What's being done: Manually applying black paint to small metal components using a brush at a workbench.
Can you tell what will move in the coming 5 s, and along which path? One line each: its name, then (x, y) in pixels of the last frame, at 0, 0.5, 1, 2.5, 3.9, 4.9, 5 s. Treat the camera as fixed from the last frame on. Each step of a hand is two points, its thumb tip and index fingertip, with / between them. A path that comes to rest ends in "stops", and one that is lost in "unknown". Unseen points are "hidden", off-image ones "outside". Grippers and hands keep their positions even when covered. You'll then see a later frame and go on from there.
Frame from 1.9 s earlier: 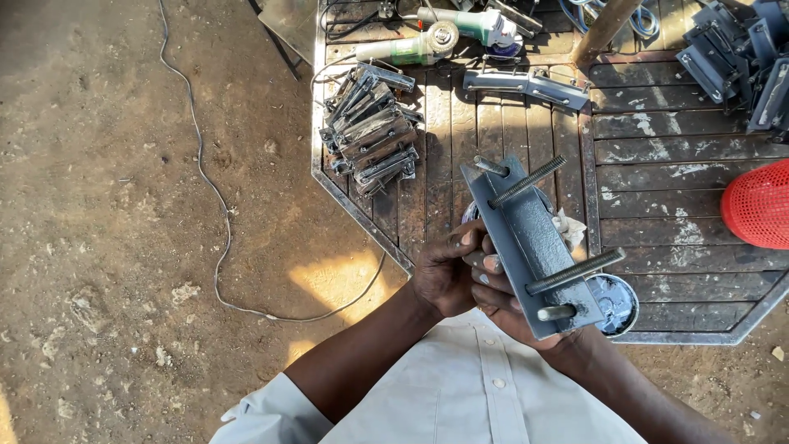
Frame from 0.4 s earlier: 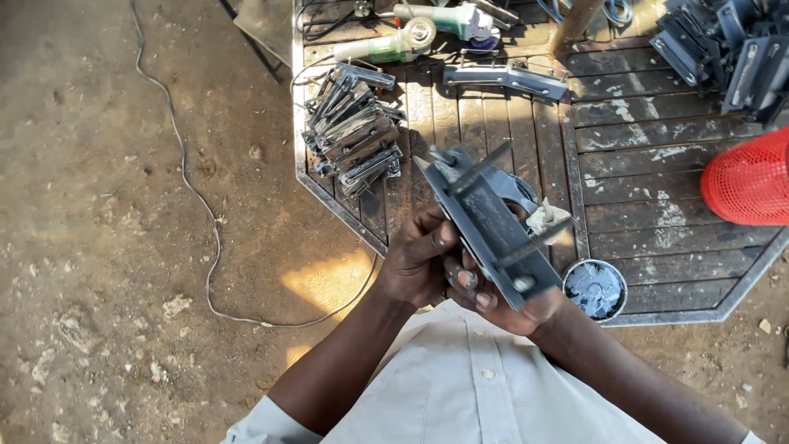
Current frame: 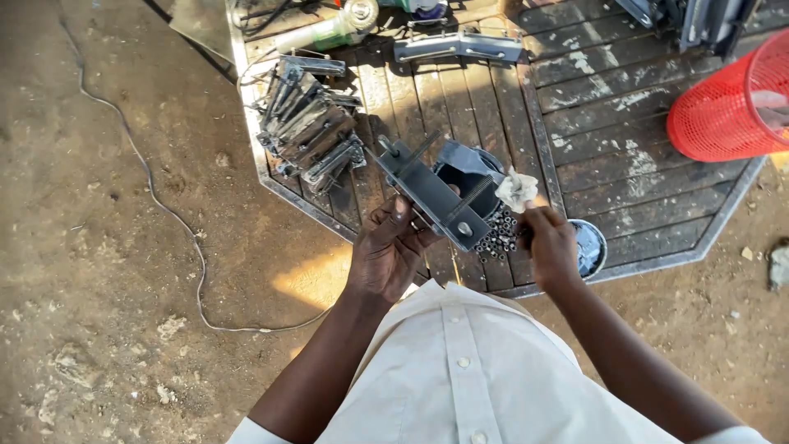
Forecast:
grey angle bracket with four bolts: (432, 197) (489, 211) (523, 228) (420, 266) (426, 272) (431, 253) (431, 256)
left hand: (406, 205)/(419, 194) (469, 212)/(481, 201) (501, 235)/(508, 223) (397, 266)/(411, 262) (401, 272)/(414, 269) (402, 251)/(414, 249) (403, 251)/(416, 250)
right hand: (527, 204)/(522, 221) (512, 251)/(524, 243) (518, 240)/(521, 237) (485, 301)/(478, 280) (500, 297)/(480, 311) (495, 279)/(476, 268) (492, 282)/(481, 276)

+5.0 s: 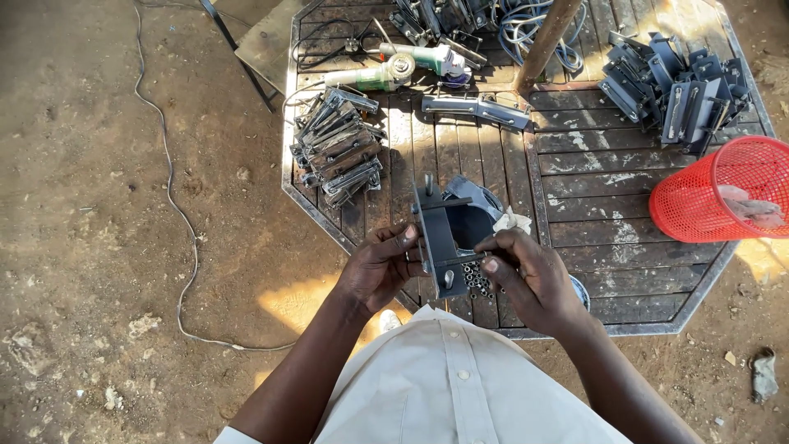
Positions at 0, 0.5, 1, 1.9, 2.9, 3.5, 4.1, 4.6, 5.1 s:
grey angle bracket with four bolts: (438, 242) (440, 239) (443, 243) (449, 248) (430, 256) (444, 268) (441, 270) (445, 267) (448, 261)
small steel hex nut: (483, 255) (488, 250) (491, 256) (489, 261) (475, 274) (488, 297) stops
left hand: (415, 232)/(425, 235) (417, 232)/(427, 234) (422, 234)/(434, 235) (428, 238)/(438, 241) (409, 249)/(420, 248) (424, 256)/(434, 258) (420, 259)/(432, 259) (424, 256)/(435, 255) (432, 252)/(442, 251)
right hand: (490, 255)/(481, 254) (502, 234)/(488, 282) (489, 259)/(478, 266) (492, 251)/(490, 260) (506, 290)/(511, 289) (495, 242)/(495, 223) (488, 236)/(484, 230) (489, 237)/(485, 225) (494, 213)/(487, 260)

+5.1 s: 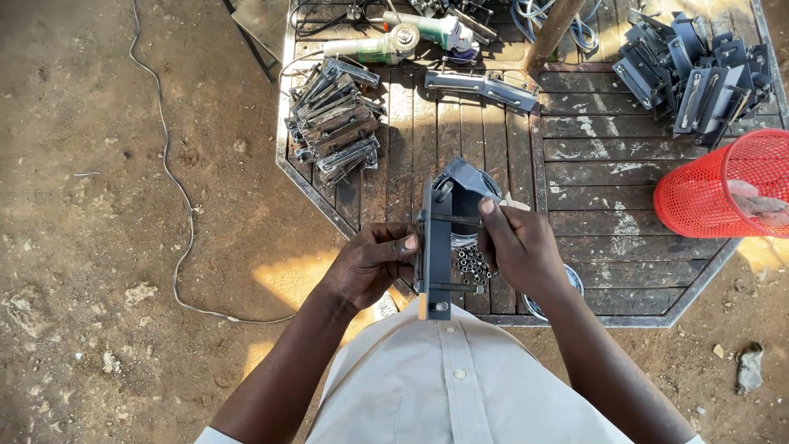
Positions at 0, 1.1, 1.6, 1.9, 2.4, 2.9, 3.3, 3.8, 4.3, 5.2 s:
grey angle bracket with four bolts: (436, 250) (443, 254) (446, 262) (448, 264) (431, 249) (430, 246) (433, 240) (447, 243) (447, 241) (454, 239)
small steel hex nut: (480, 289) (489, 297) (489, 302) (491, 304) (473, 278) (474, 274) (461, 253) hidden hidden hidden
small steel hex nut: (483, 220) (490, 226) (489, 230) (490, 232) (469, 216) (463, 213) hidden hidden hidden hidden
small steel hex nut: hidden hidden hidden hidden hidden hidden (515, 214) (482, 205) (491, 209) (494, 209)
left hand: (420, 241)/(431, 239) (431, 251)/(438, 250) (432, 252)/(440, 254) (433, 251)/(440, 254) (410, 239)/(418, 241) (428, 246)/(426, 239) (436, 250)/(431, 235) (440, 257)/(431, 231) (435, 259)/(426, 226) (444, 259)/(433, 220)
right hand: (486, 203)/(477, 251) (502, 205)/(476, 237) (493, 232)/(487, 227) (494, 226)/(485, 243) (496, 277)/(497, 277) (489, 282)/(491, 282) (512, 221)/(523, 207) (478, 218)/(490, 202) (482, 213)/(489, 201) (516, 209)/(505, 192)

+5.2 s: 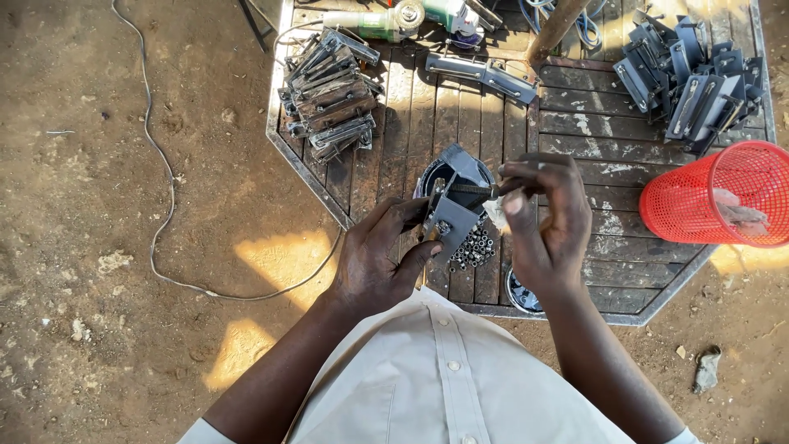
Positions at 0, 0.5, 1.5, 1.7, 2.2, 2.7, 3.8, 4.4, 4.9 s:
grey angle bracket with four bolts: (451, 220) (453, 222) (457, 226) (460, 224) (462, 227) (468, 229) (441, 215) (409, 209) (407, 204)
small steel hex nut: hidden hidden hidden hidden hidden hidden (487, 230) (462, 223) (453, 212)
small steel hex nut: hidden hidden hidden hidden hidden hidden (478, 178) (440, 168) (437, 160)
small steel hex nut: (496, 191) (500, 195) (499, 200) (497, 199) (504, 203) (507, 201) (461, 166) (418, 156) (418, 148)
small steel hex nut: hidden hidden hidden hidden hidden hidden hidden (452, 256) (452, 237)
left hand: (439, 239)/(432, 199) (441, 240)/(437, 200) (446, 242)/(441, 204) (447, 240)/(445, 203) (449, 244)/(448, 203) (454, 244)/(452, 206) (435, 230)/(428, 206) (403, 219)/(394, 199) (406, 214)/(395, 194)
right hand: (519, 192)/(509, 175) (500, 197)/(493, 186) (484, 216)/(498, 183) (506, 188)/(492, 201) (488, 205)/(502, 198) (517, 199)/(504, 194) (466, 270)/(469, 268) (452, 258)/(458, 255) (449, 245)/(452, 229)

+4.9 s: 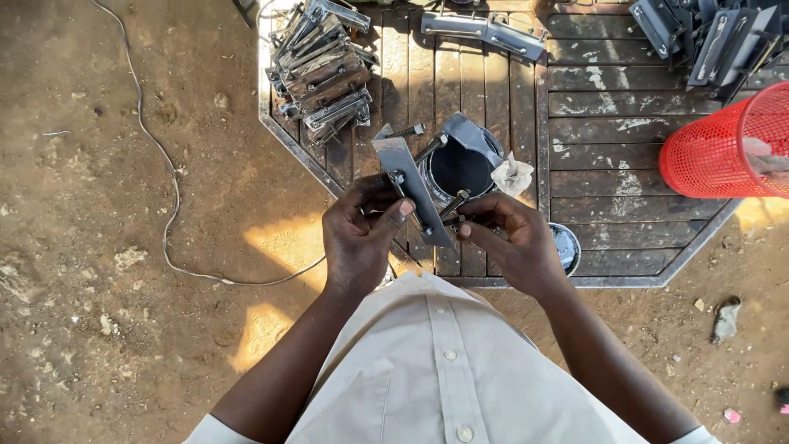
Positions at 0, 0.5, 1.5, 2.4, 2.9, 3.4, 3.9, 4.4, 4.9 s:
grey angle bracket with four bolts: (412, 190) (416, 201) (440, 214) (440, 211) (438, 203) (434, 200) (434, 196) (433, 192) (434, 186)
small steel hex nut: (441, 139) (447, 153) (470, 171) (469, 166) (465, 155) (457, 152) (456, 147) (458, 143) (456, 138)
small steel hex nut: (419, 128) (425, 141) (448, 152) (447, 148) (439, 139) (432, 137) (430, 132) (432, 128) (430, 122)
small steel hex nut: (462, 220) (463, 231) (490, 255) (494, 250) (482, 238) (477, 224) (483, 230) (479, 222) (478, 215)
left hand: (411, 201)/(398, 180) (416, 212)/(402, 193) (439, 216)/(427, 209) (439, 215)/(427, 203) (437, 209)/(425, 195) (430, 204)/(419, 192) (428, 199)/(418, 188) (428, 195)/(418, 184) (430, 189)/(418, 179)
right hand: (460, 228)/(461, 211) (465, 241)/(463, 224) (498, 254)/(490, 246) (514, 235)/(489, 257) (494, 228)/(490, 249) (479, 225)/(480, 241) (485, 232)/(475, 232) (484, 222)/(485, 239) (488, 209)/(484, 233)

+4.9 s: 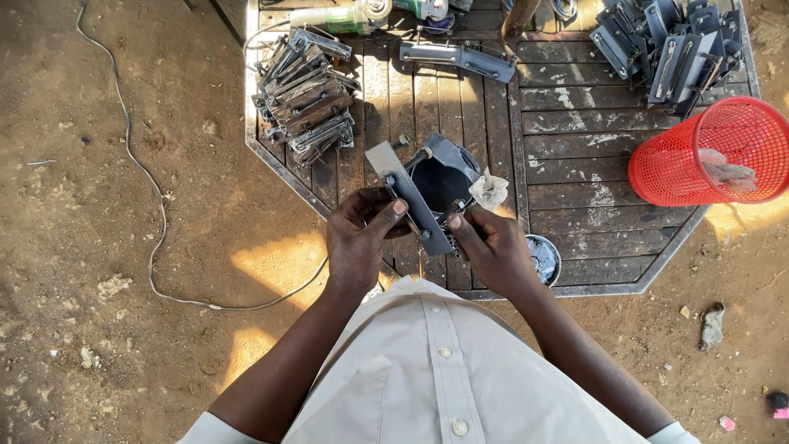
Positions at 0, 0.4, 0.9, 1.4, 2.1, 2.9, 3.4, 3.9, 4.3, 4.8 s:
grey angle bracket with four bolts: (411, 199) (420, 197) (428, 191) (444, 190) (522, 180) (616, 112) stops
grey angle bracket with nuts fitted: (487, 64) (487, 64) (487, 64) (487, 64) (487, 64) (487, 64) (487, 64) (486, 63) (474, 72) (550, 68)
small steel hex nut: (428, 153) (438, 152) (445, 145) (462, 141) (554, 139) hidden hidden hidden hidden hidden
small steel hex nut: (403, 139) (416, 138) (422, 132) (438, 130) (533, 123) hidden hidden hidden hidden hidden
small steel hex nut: (452, 224) (462, 222) (477, 219) (484, 215) hidden hidden hidden hidden hidden hidden
left hand: (405, 201)/(395, 193) (417, 199)/(407, 191) (423, 195)/(412, 187) (439, 191)/(427, 185) (523, 181)/(511, 177) (609, 130)/(607, 96) (621, 128)/(620, 111) (502, 67)/(526, 40) (477, 69)/(497, 55) (545, 68)/(553, 52)
right hand: (462, 219)/(460, 242) (472, 210)/(467, 230) (479, 214)/(474, 215) (492, 209)/(495, 233) (569, 206)/(557, 234) (654, 229)/(622, 246) (647, 233)/(616, 243) (628, 222)/(600, 235) (606, 221)/(581, 234) (597, 215)/(572, 228)

